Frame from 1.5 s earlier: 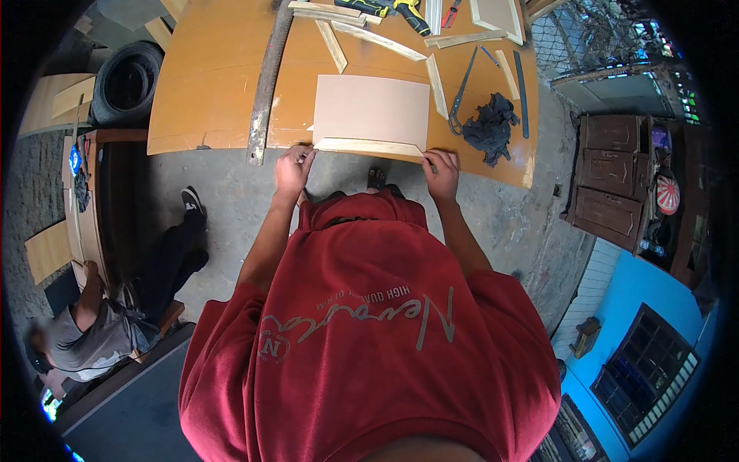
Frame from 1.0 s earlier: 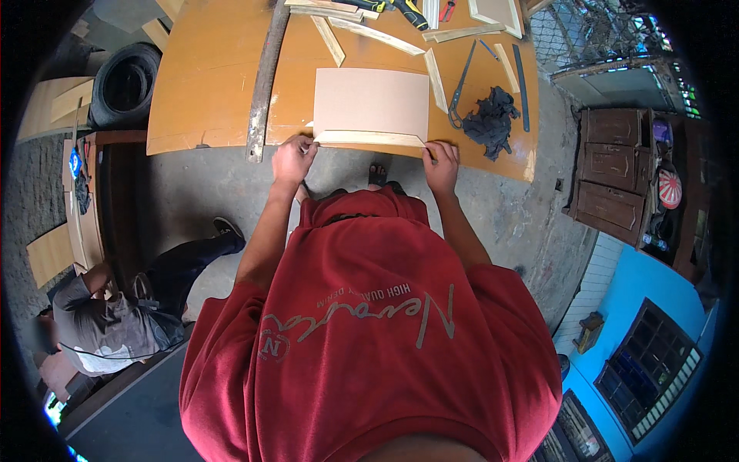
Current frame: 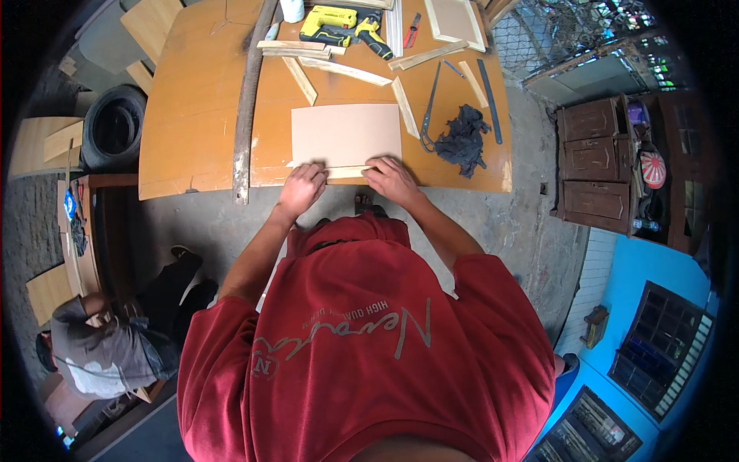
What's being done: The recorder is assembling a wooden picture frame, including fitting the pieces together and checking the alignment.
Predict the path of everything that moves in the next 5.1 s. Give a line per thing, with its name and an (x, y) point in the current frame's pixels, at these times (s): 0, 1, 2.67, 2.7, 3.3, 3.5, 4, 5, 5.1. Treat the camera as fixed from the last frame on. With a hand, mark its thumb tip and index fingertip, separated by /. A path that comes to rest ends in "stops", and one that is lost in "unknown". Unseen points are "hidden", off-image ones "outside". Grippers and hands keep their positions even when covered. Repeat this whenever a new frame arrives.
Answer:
short mitred wooden frame strip: (404, 106) (404, 106) (404, 106) (404, 106) (404, 106) (404, 106) (404, 106) (397, 136) (397, 136)
left hand: (325, 183)/(325, 175) (321, 184)/(325, 175) (297, 185)/(295, 179) (297, 185)/(295, 179) (297, 186)/(295, 180) (308, 184)/(302, 168) (352, 202)/(353, 175) (345, 201)/(352, 174) (346, 201)/(353, 174)
right hand: (368, 180)/(366, 175) (387, 161)/(381, 153) (392, 179)/(392, 174) (392, 179)/(393, 174) (392, 179)/(391, 173) (390, 182)/(391, 174) (391, 148)/(394, 143) (391, 152)/(402, 141) (390, 153)/(401, 141)

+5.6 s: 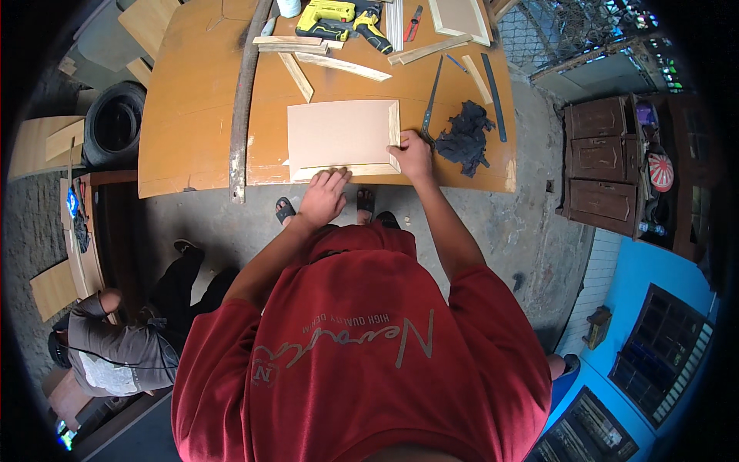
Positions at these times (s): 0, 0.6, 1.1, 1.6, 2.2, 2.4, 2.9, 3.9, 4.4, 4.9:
short mitred wooden frame strip: (297, 76) (297, 76) (297, 76) (297, 76) (297, 76) (297, 76) (297, 76) (315, 95) (295, 133) (293, 140)
left hand: (344, 197)/(349, 171) (345, 197)/(349, 170) (346, 196)/(349, 170) (346, 197)/(350, 170) (347, 195)/(350, 169) (347, 196)/(350, 170) (349, 194)/(351, 171) (246, 202)/(246, 192) (295, 188)/(284, 181) (311, 175)/(294, 175)
right hand: (388, 149)/(400, 137) (388, 150)/(399, 138) (388, 147)/(398, 143) (390, 146)/(400, 142) (389, 147)/(401, 139) (388, 147)/(399, 141) (387, 129)/(404, 126) (311, 115)/(326, 111) (300, 151)/(316, 129) (297, 155)/(311, 127)

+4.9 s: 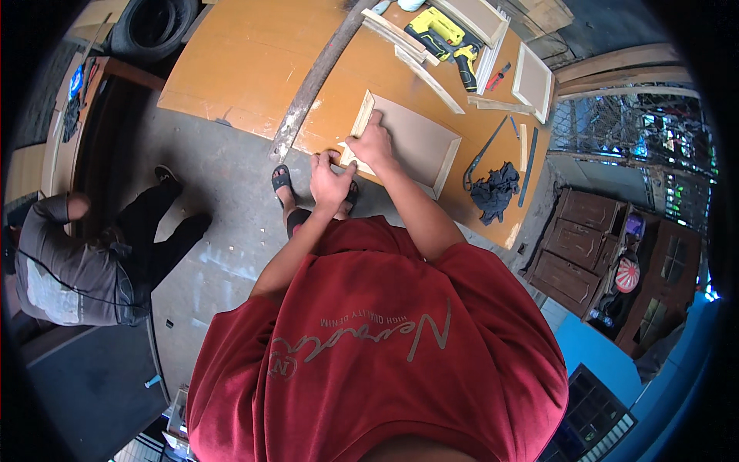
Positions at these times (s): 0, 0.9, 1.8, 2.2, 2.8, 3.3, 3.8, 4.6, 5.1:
long mitred wooden frame strip: (431, 79) (431, 79) (431, 79) (431, 79) (431, 79) (431, 79) (431, 79) (421, 86) (407, 118)
left hand: (353, 164)/(336, 156) (351, 164)/(335, 162) (350, 169)/(338, 158) (333, 169)/(332, 155) (330, 161)/(327, 153) (332, 162)/(328, 152) (345, 123)/(334, 117) (353, 128)/(341, 126) (350, 135)/(339, 130)
right hand: (347, 139)/(372, 120) (348, 141)/(377, 117) (416, 175)/(424, 167) (425, 194)/(439, 186) (420, 197)/(435, 185) (419, 199)/(436, 185) (438, 165)/(447, 165) (442, 120)/(446, 109) (440, 143)/(441, 130)

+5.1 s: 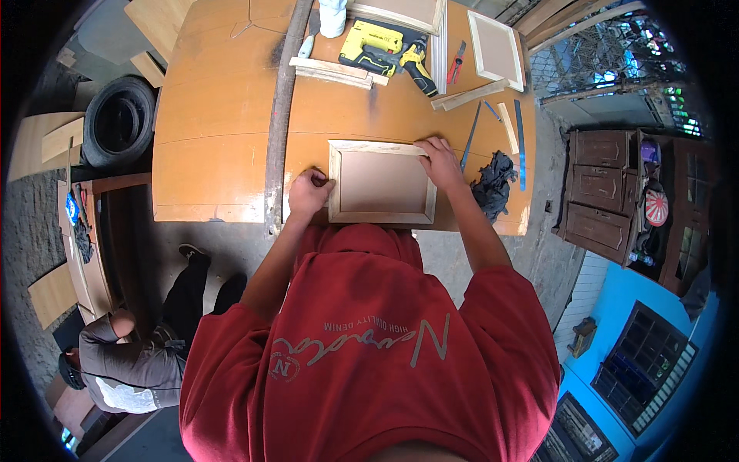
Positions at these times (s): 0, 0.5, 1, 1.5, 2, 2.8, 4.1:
left hand: (333, 183)/(322, 181) (332, 182)/(321, 181) (323, 169)/(312, 170) (328, 149)/(325, 141) (328, 149)/(322, 143) (328, 147)/(323, 142) (341, 156)/(343, 142)
right hand: (421, 158)/(417, 144) (422, 160)/(418, 146) (441, 148)/(442, 138) (435, 157)/(433, 147) (436, 158)/(434, 149) (433, 159)/(435, 149) (418, 161)/(421, 147)

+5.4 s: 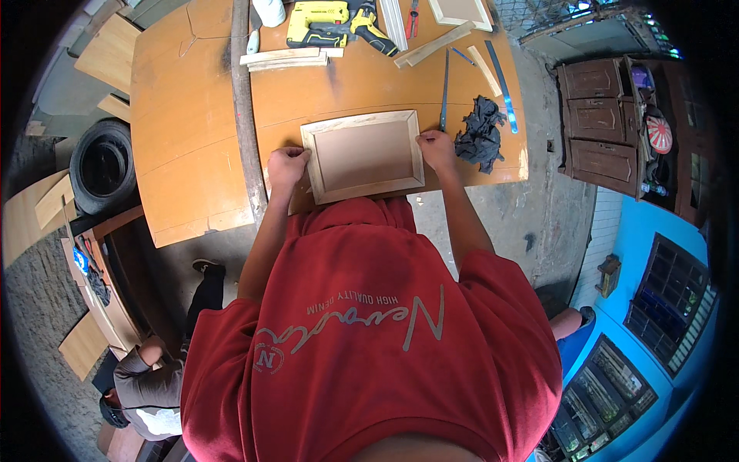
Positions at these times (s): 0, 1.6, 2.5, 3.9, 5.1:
left hand: (308, 151)/(301, 153) (323, 182)/(303, 163) (324, 194)/(302, 174) (323, 193)/(304, 173) (314, 188)/(294, 170)
right hand: (416, 137)/(420, 137) (419, 163)/(427, 149) (414, 175)/(424, 154) (413, 178)/(426, 156) (407, 185)/(424, 191)

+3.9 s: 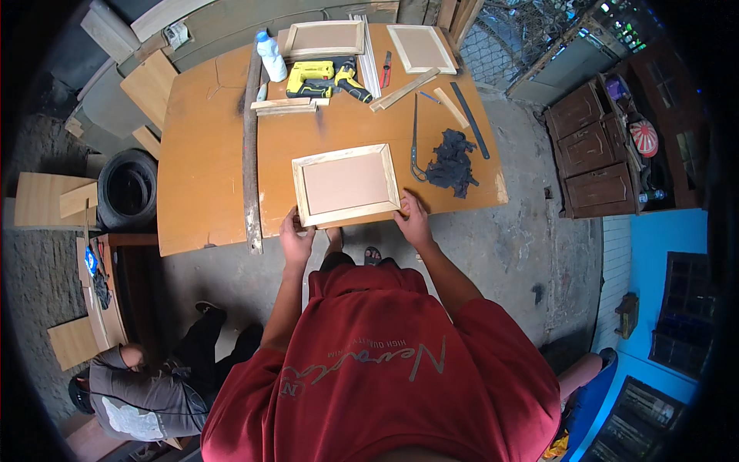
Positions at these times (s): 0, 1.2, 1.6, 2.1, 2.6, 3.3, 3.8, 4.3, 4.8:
left hand: (312, 226)/(295, 206) (303, 220)/(287, 203) (295, 215)/(282, 201) (298, 213)/(284, 201) (298, 209)/(291, 202) (310, 191)/(300, 188) (314, 192)/(300, 185) (312, 194)/(300, 187) (306, 193)/(297, 189)
right hand: (394, 212)/(404, 189) (358, 178)/(373, 183) outside outside/(343, 454) (358, 192)/(365, 192) (332, 191)/(329, 166) (341, 219)/(319, 168) (335, 213)/(321, 166) (334, 205)/(323, 164)

